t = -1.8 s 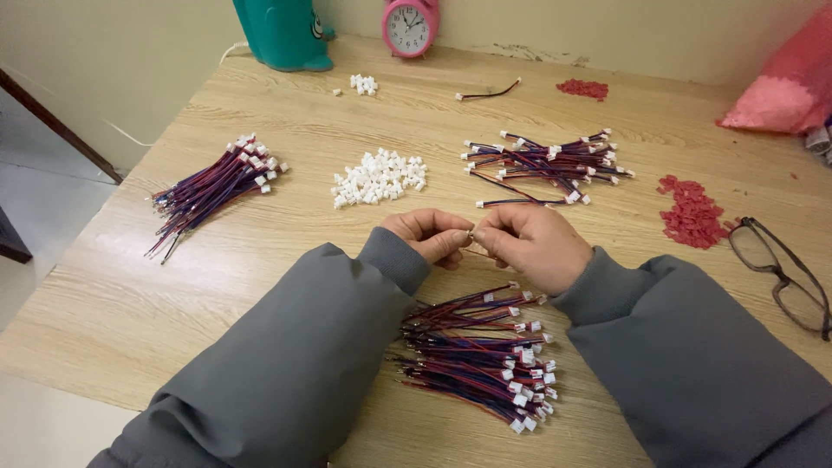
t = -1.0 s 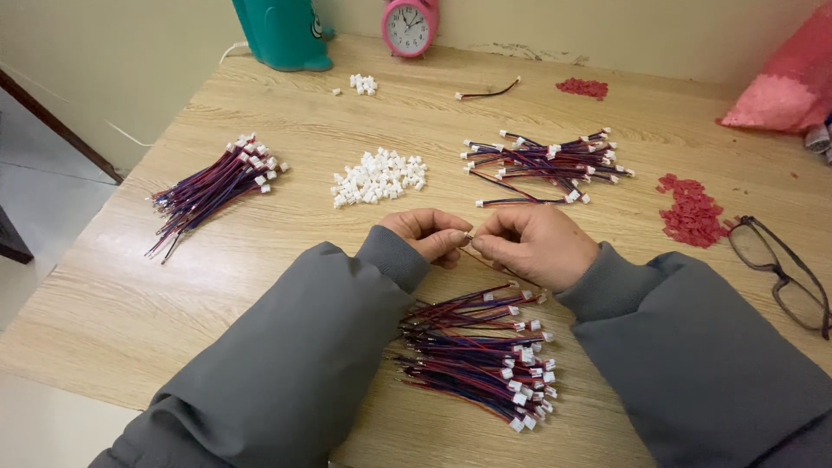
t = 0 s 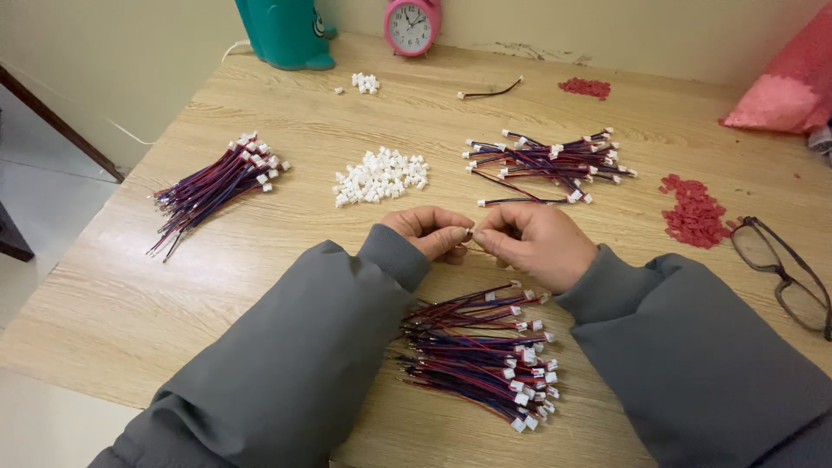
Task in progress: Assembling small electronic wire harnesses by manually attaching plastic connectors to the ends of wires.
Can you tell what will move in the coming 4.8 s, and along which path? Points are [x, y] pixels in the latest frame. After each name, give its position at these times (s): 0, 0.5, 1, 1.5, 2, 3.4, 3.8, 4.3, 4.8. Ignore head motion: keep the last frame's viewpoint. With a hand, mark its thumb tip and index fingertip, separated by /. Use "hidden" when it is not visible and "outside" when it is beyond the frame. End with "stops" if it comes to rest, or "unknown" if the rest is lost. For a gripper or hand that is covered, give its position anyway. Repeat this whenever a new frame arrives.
red, blue and black wire harness: [494, 248] [496, 255] [493, 252] [492, 250] [492, 247] [477, 212] stops
small white plastic connector: [469, 231] [470, 239] [468, 234] [469, 233] [467, 230] [452, 210] [452, 210] [454, 215] [456, 216]
left hand: [461, 230]/[463, 224] [461, 239]/[464, 232] [459, 233]/[464, 227] [458, 231]/[463, 226] [460, 230]/[464, 225] [445, 209]/[452, 207] [446, 209]/[453, 206] [450, 214]/[456, 210] [450, 215]/[458, 211]
right hand: [481, 238]/[478, 242] [483, 236]/[479, 243] [482, 237]/[481, 241] [476, 239]/[474, 240] [479, 233]/[476, 234] [469, 227]/[472, 223] [470, 230]/[473, 225] [477, 218]/[482, 220] [481, 218]/[485, 224]

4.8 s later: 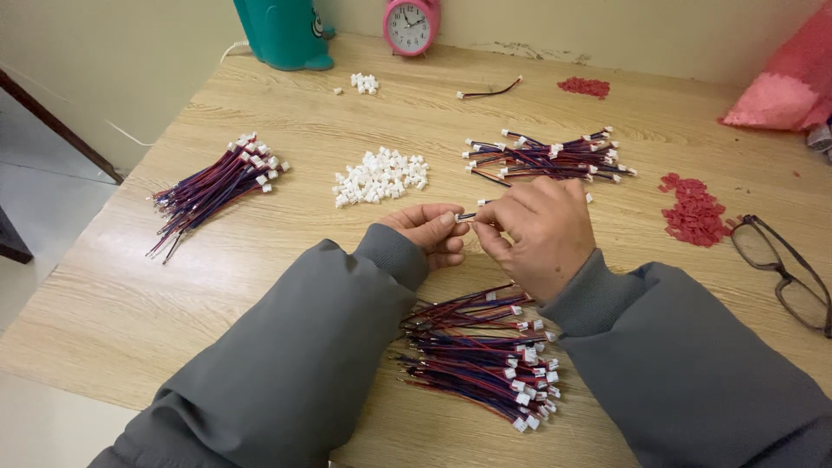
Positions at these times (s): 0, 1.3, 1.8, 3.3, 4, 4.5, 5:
red, blue and black wire harness: [478, 217] [505, 184] stops
small white plastic connector: [456, 217] [473, 174] stops
red, blue and black wire harness: [467, 295] [467, 295] [478, 278] [490, 231] [491, 232] [491, 232] [494, 225]
left hand: [451, 216]/[458, 212] [457, 226]/[458, 206] [467, 230]/[472, 220] [459, 222]/[463, 223] stops
right hand: [482, 218]/[485, 225] [524, 207]/[515, 188] [505, 280]/[514, 276] [482, 231]/[483, 234] [481, 223]/[484, 237] [483, 224]/[484, 235] [488, 214]/[489, 225]

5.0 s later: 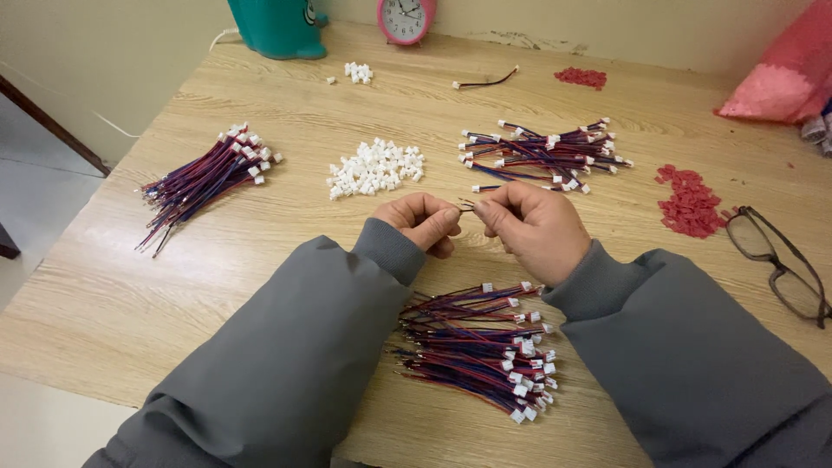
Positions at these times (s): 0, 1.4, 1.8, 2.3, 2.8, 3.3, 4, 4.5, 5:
left hand: [456, 210]/[456, 215] [387, 177]/[386, 163] [409, 195]/[415, 177] [420, 197]/[420, 194] [424, 201]/[420, 196] [448, 200]/[448, 186] [460, 207]/[458, 205] [460, 205]/[457, 203] [449, 201]/[451, 190]

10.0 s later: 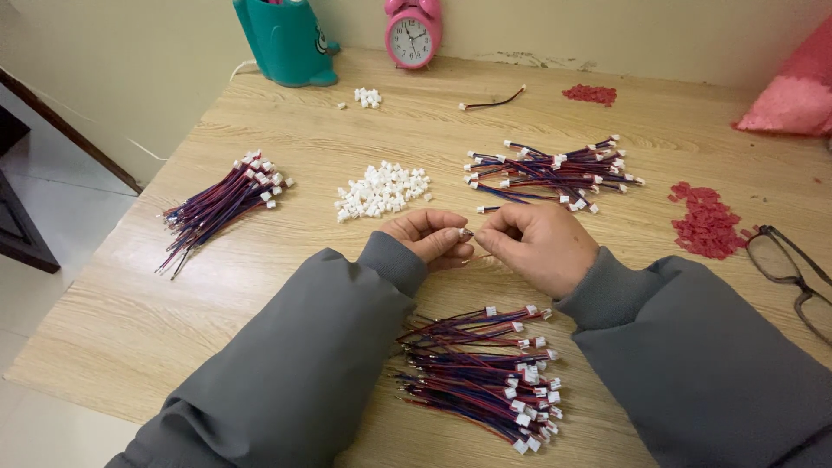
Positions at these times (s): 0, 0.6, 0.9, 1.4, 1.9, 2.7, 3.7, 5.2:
red, blue and black wire harness: [494, 244] [494, 248] [494, 248] [492, 246] [492, 243] [494, 247] [508, 264] [493, 232]
small white plastic connector: [463, 231] [465, 234] [465, 233] [465, 233] [461, 227] [471, 236] [473, 245] [453, 221]

